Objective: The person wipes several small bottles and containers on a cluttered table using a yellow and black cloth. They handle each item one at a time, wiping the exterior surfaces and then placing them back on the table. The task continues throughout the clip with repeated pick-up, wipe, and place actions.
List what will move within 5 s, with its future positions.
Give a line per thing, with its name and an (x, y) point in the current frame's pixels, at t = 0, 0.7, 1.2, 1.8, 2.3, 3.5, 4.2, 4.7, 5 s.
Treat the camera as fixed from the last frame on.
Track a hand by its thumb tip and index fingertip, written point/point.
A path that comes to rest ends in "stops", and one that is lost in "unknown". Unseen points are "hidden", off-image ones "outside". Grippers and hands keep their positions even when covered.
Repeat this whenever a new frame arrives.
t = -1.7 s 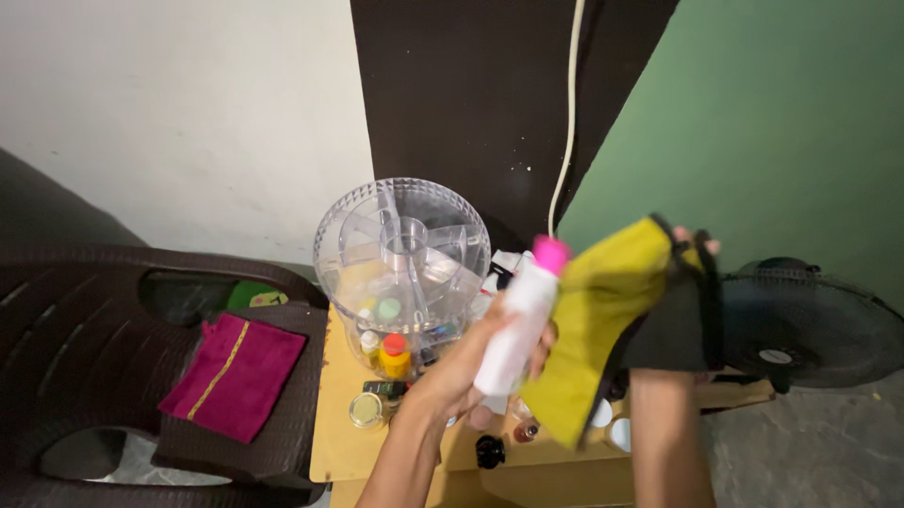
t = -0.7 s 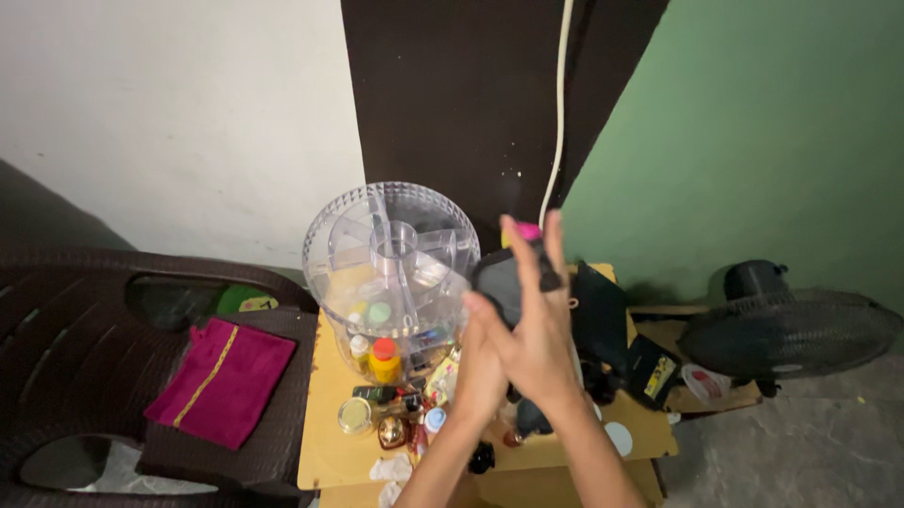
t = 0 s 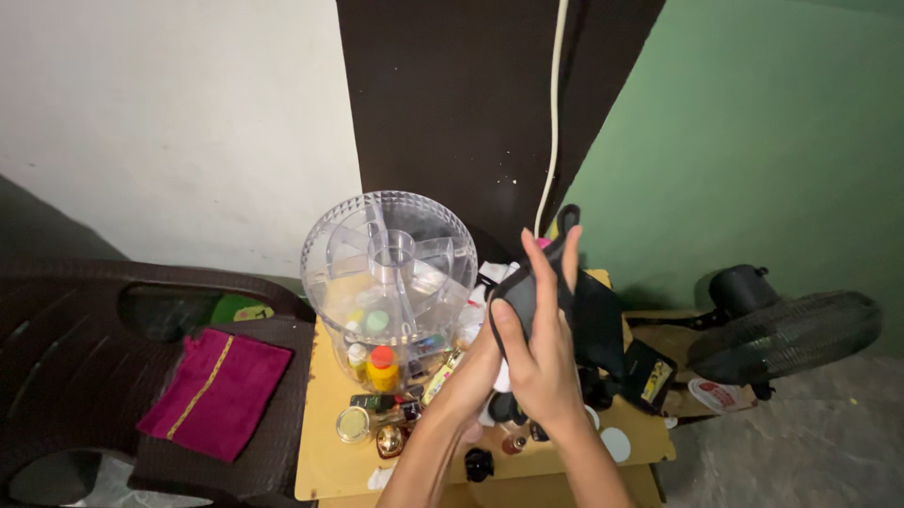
white bottle with pink cap: (520, 322) (513, 305) (491, 321) (542, 340) hidden (454, 348) (235, 332) (289, 338) (297, 333)
yellow and black cloth: (525, 294) (516, 293) (574, 293) (548, 277) (522, 301) (477, 274) (451, 330) (451, 347) (455, 363)
left hand: (497, 306)/(529, 304) (505, 294)/(504, 287) (475, 283)/(511, 307) (551, 330)/(557, 325) (520, 320)/(523, 295) (451, 314)/(476, 325) (280, 342)/(286, 315) (300, 330)/(283, 330) (325, 333)/(310, 327)
right hand: (512, 303)/(530, 249) (508, 287)/(523, 240) (645, 239)/(593, 236) (576, 233)/(562, 234) (476, 338)/(515, 247) (515, 282)/(507, 243) (497, 260)/(488, 277) (501, 277)/(492, 296) (510, 290)/(499, 309)

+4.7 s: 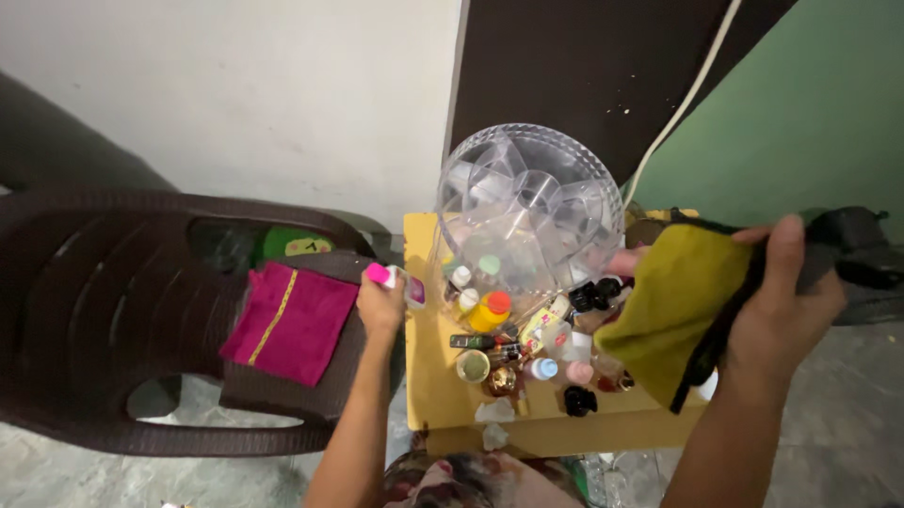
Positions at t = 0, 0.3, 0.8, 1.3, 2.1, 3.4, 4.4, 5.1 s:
white bottle with pink cap: (400, 284) (406, 278) (436, 284) (466, 265) stops
yellow and black cloth: (688, 303) (673, 318) (654, 316) (724, 313) (804, 324) (813, 325) (776, 352) (828, 282)
clear bottle with gold cap: (473, 365) (473, 365) (473, 365) (473, 365) (473, 365) (473, 365) (596, 309) (744, 306)
clear round rotating organizer: (527, 219) (527, 219) (527, 219) (527, 219) (563, 221) (679, 246) stops
left hand: (400, 275)/(379, 275) (422, 277)/(404, 271) (443, 291)/(422, 273) (450, 340)/(432, 315) (587, 307)/(546, 274) (461, 337)/(446, 305) (546, 293)/(594, 262) (775, 299)/(743, 250)
right hand: (787, 226)/(742, 246) (768, 240)/(729, 260) (727, 236)/(695, 255) (813, 232)/(777, 249) (868, 233)/(834, 249) (860, 242)/(821, 254) (843, 250)/(798, 259) (876, 237)/(839, 193)

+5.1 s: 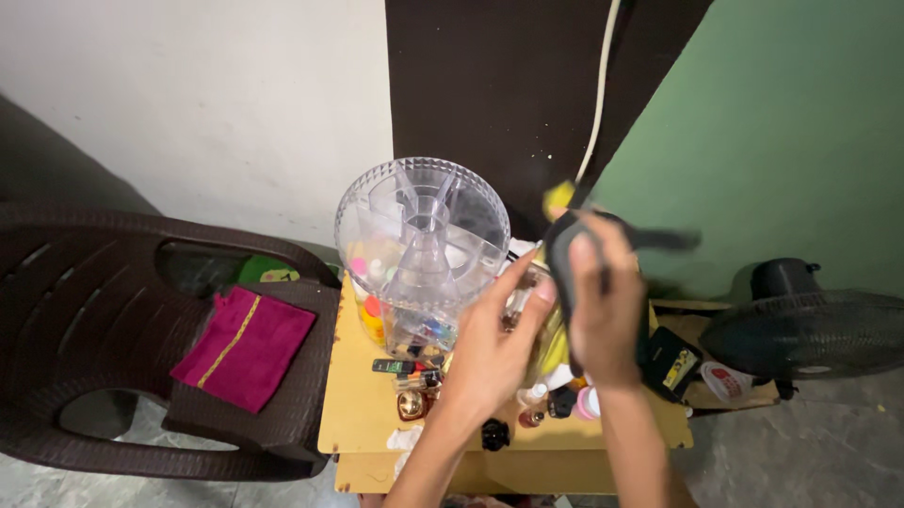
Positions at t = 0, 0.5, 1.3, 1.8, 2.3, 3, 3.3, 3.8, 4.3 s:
yellow and black cloth: (568, 282) (548, 266) (644, 306) (597, 320) (566, 319) (589, 317) (577, 300) (595, 305) (527, 381)
clear bottle with gold cap: (528, 308) (539, 317) (558, 333) (553, 336) (524, 340) (540, 322) (524, 365) (477, 276) (519, 319)
left hand: (535, 298)/(533, 260) (520, 290)/(524, 272) (564, 333)/(562, 309) (560, 335)/(553, 303) (537, 306)/(541, 294) (531, 295)/(542, 296) (531, 292)/(560, 304) (457, 261)/(511, 248) (553, 305)/(570, 276)
right hand: (587, 242)/(582, 210) (503, 278)/(536, 229) (716, 213)/(653, 230) (626, 236)/(621, 247) (550, 247)/(564, 234) (593, 221)/(585, 232) (609, 263)/(599, 243) (640, 275)/(596, 227) (540, 372)/(493, 312)

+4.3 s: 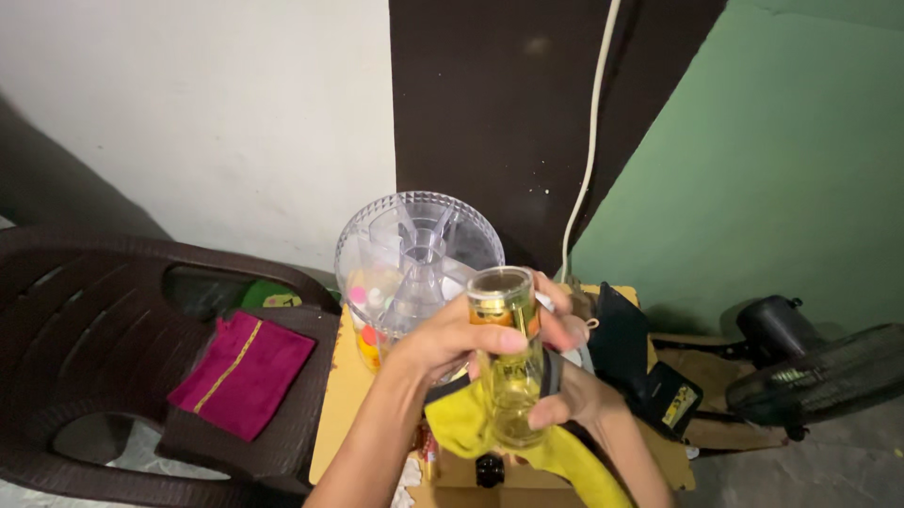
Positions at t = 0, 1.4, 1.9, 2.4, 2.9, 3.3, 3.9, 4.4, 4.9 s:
yellow and black cloth: (516, 416) (528, 375) (531, 416) (532, 440) (525, 300) (561, 348) (594, 321) (555, 291) (501, 334)
clear bottle with gold cap: (510, 353) (509, 285) (501, 294) (513, 349) (458, 283) (502, 299) (553, 369) (527, 395) (517, 371)
left hand: (536, 342)/(554, 313) (547, 297)/(542, 274) (540, 299)/(537, 288) (524, 358)/(542, 334) (442, 236)/(464, 248) (473, 258)/(504, 267) (533, 320)/(568, 345) (520, 337)/(539, 331) (510, 337)/(507, 306)
right hand: (528, 408)/(484, 345) (498, 350)/(519, 301) (493, 366)/(518, 326) (533, 420)/(479, 357) (461, 345)/(512, 292) (659, 256)/(619, 286) (637, 234)/(609, 259) (519, 311)/(528, 265) (493, 354)/(508, 287)

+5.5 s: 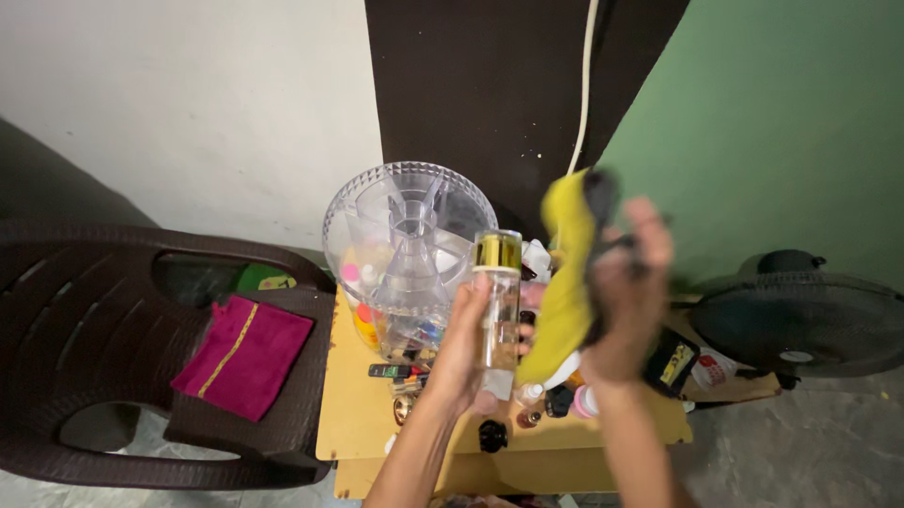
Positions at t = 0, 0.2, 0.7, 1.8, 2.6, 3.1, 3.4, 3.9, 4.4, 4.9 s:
yellow and black cloth: (576, 275) (488, 309) (615, 246) (575, 226) (641, 252) (636, 265) (655, 284) (628, 217) (517, 305) (525, 309)
clear bottle with gold cap: (497, 313) (515, 304) (500, 304) (509, 316) (518, 311) (532, 328) (500, 283) (544, 328) (502, 329) (460, 331)
left hand: (483, 285)/(511, 290) (493, 298)/(520, 293) (480, 288)/(515, 299) (508, 297)/(521, 290) (509, 292)/(531, 287) (535, 310)/(551, 312) (474, 268)/(528, 277) (508, 288)/(547, 303) (504, 304)/(512, 292) (445, 317)/(450, 297)
right hand: (592, 269)/(627, 208) (462, 325)/(520, 245) (604, 251)/(595, 218) (554, 211)/(571, 200) (665, 216)/(626, 206) (622, 238)/(608, 236) (675, 254)/(656, 206) (625, 212)/(605, 196) (500, 293)/(530, 255) (522, 284)/(547, 242)

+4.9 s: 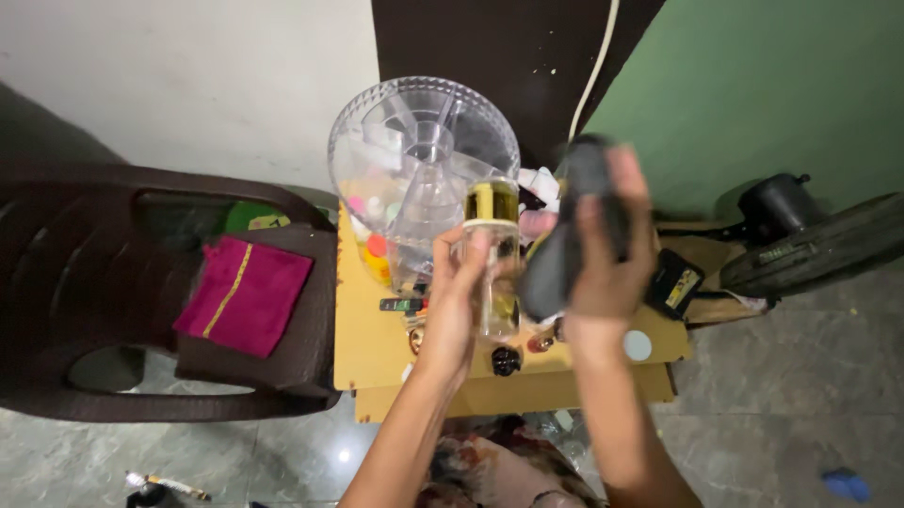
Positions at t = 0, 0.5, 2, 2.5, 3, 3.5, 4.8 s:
yellow and black cloth: (573, 233) (525, 243) (540, 267) (512, 265) (471, 259) (591, 262) (613, 262)
clear bottle with gold cap: (493, 261) (466, 319) (487, 315) (475, 348) (463, 309) (452, 271) (545, 319)
left hand: (479, 246)/(479, 228) (474, 312)/(479, 286) (490, 306)/(501, 296) (465, 283)/(488, 277) (463, 266)/(482, 251) (416, 248)/(485, 259) (515, 267)/(548, 290)
right hand: (574, 205)/(599, 159) (520, 212)/(537, 193) (566, 177)/(543, 183) (495, 232)/(522, 218) (447, 281)/(499, 204) (665, 209)/(593, 181) (675, 173)/(623, 174)

